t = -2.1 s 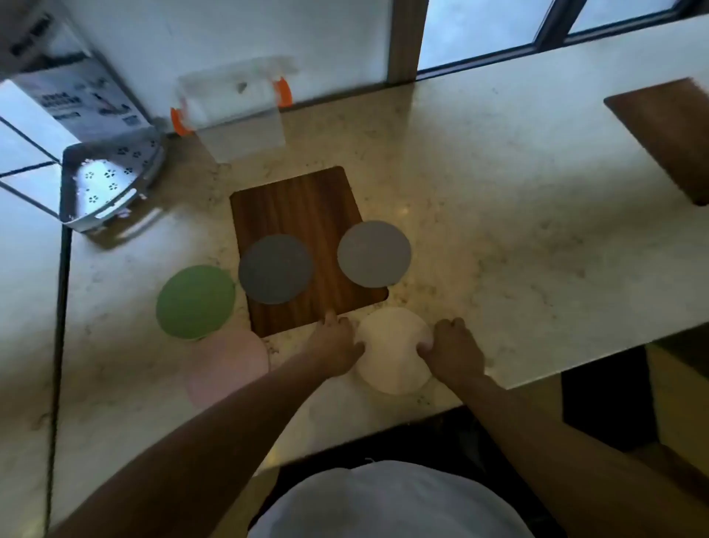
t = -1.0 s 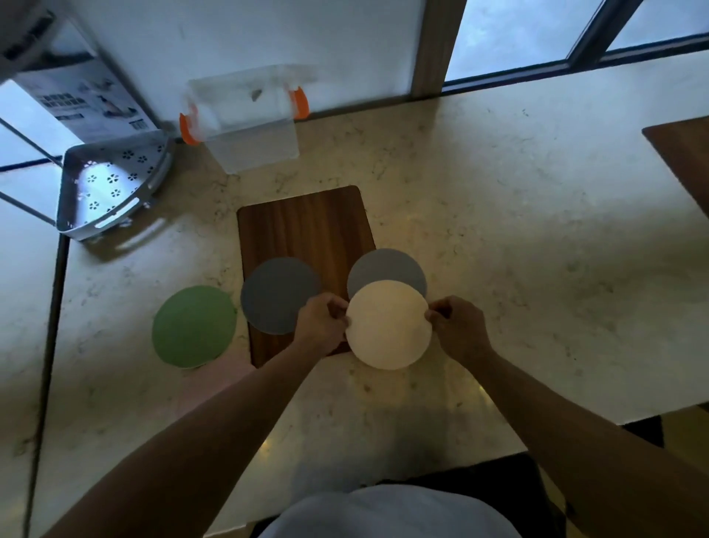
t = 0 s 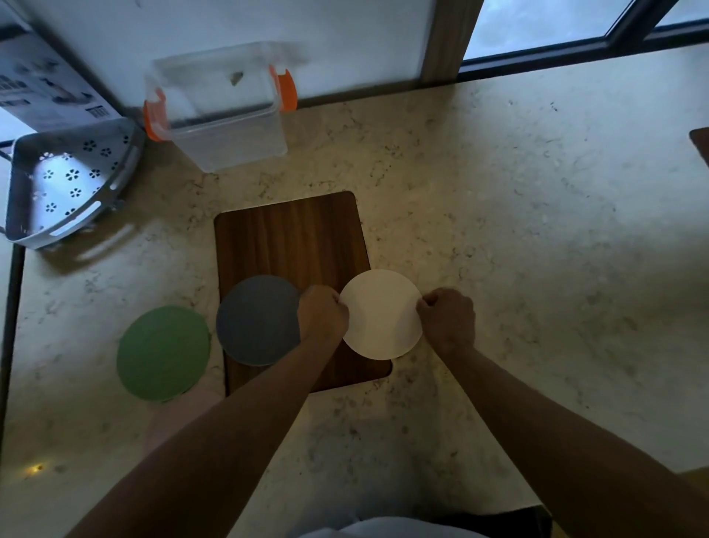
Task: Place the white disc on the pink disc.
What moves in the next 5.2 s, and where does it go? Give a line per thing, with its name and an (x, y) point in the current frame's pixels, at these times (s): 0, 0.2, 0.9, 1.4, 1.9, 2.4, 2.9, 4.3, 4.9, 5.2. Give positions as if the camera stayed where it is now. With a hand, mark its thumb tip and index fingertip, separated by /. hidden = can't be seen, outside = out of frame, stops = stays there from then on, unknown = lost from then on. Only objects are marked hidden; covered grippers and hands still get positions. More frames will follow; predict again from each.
white disc: (381, 314) (381, 314) (271, 325) (259, 322) (262, 319) (259, 320) (218, 330) (156, 354) stops
left hand: (338, 300)/(340, 301) (336, 303)/(337, 299) (224, 335)/(224, 328) (212, 330)/(214, 318) (208, 327)/(222, 322) (217, 325)/(223, 325) (174, 340)/(176, 338) (109, 363)/(110, 356) (110, 370)/(115, 374) (109, 361)/(98, 362)
right hand: (424, 299)/(422, 300) (421, 299)/(419, 303) (306, 294)/(311, 301) (292, 293)/(297, 295) (294, 292)/(302, 289) (298, 296)/(298, 312) (253, 302)/(255, 309) (188, 327)/(206, 329) (190, 329)/(199, 341) (190, 329)/(200, 334)

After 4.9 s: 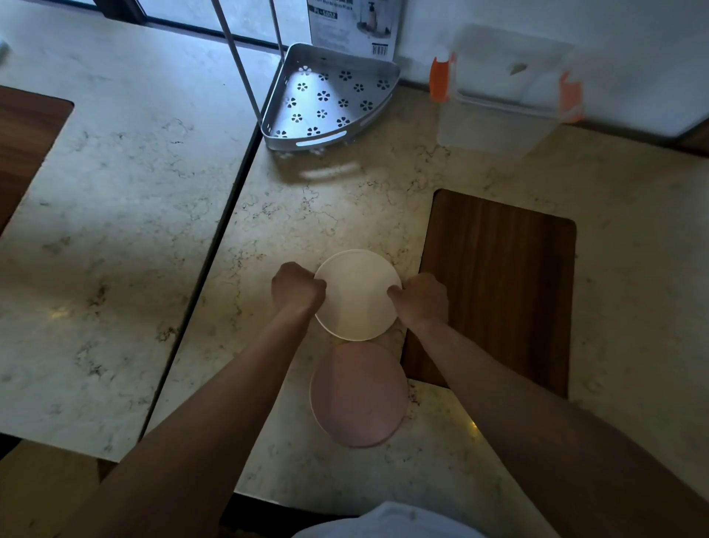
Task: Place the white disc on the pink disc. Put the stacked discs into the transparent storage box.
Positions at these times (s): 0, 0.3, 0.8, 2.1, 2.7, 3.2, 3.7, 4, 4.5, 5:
white disc: (358, 294) (357, 294) (358, 326) (361, 401) (360, 400) (401, 345) (541, 138) (579, 15) (534, 34) (525, 47)
left hand: (317, 291)/(319, 296) (322, 283)/(320, 280) (315, 311)/(316, 302) (316, 393)/(324, 398) (317, 390)/(323, 384) (362, 321)/(359, 317) (476, 131)/(467, 122) (498, 33)/(494, 28) (475, 54)/(479, 42) (470, 54)/(469, 51)
right hand: (393, 286)/(400, 301) (393, 286)/(399, 294) (397, 309)/(403, 305) (410, 377)/(409, 377) (406, 375)/(406, 395) (439, 326)/(438, 330) (575, 134)/(579, 136) (609, 27)/(605, 27) (558, 51)/(561, 46) (550, 62)/(554, 62)

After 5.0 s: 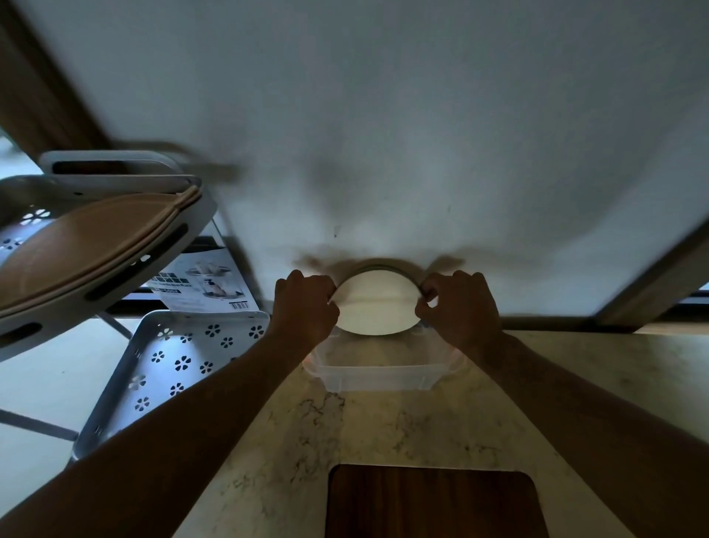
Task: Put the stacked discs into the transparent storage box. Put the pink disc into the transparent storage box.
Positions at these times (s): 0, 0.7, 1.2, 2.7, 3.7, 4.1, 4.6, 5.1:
white disc: (377, 303) (376, 306) (360, 310) (364, 322) (364, 322) (364, 322) hidden hidden
pink lettered discs with hanging tabs: (86, 246) (86, 246) (86, 246) (31, 142) (385, 275) (370, 277) (379, 299) (376, 304)
left hand: (331, 301)/(331, 296) (333, 287)/(329, 283) (288, 310)/(280, 295) outside (308, 283)/(314, 259) (302, 276)/(307, 276) (325, 291)/(326, 292) (324, 293)/(324, 286)
right hand: (418, 296)/(423, 292) (419, 285)/(427, 288) (360, 302)/(361, 300) outside (451, 207)/(426, 207) (421, 244)/(408, 241) (426, 271)/(416, 263) (420, 276)/(413, 265)

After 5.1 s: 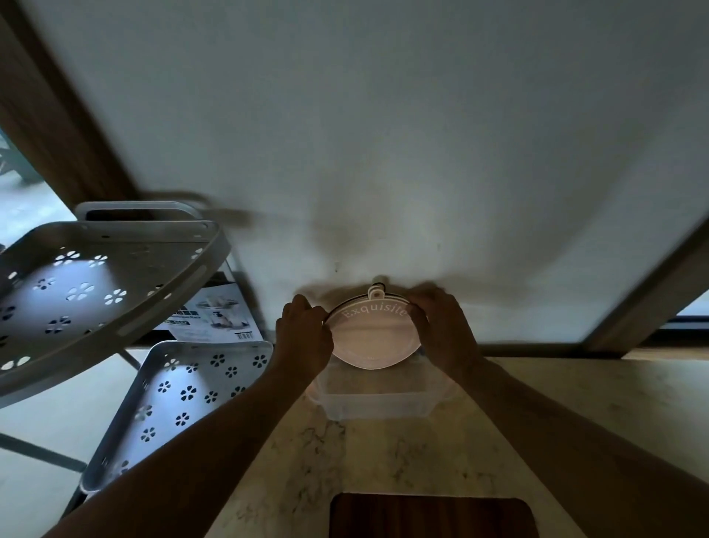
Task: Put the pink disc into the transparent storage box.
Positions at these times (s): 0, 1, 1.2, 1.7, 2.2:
left hand: (326, 324)/(325, 317) (338, 312)/(336, 302) (338, 315)/(338, 307) stops
right hand: (415, 307)/(409, 297) (409, 317)/(414, 306) (410, 323)/(411, 311) (408, 325)/(409, 312) (410, 318)/(413, 308)

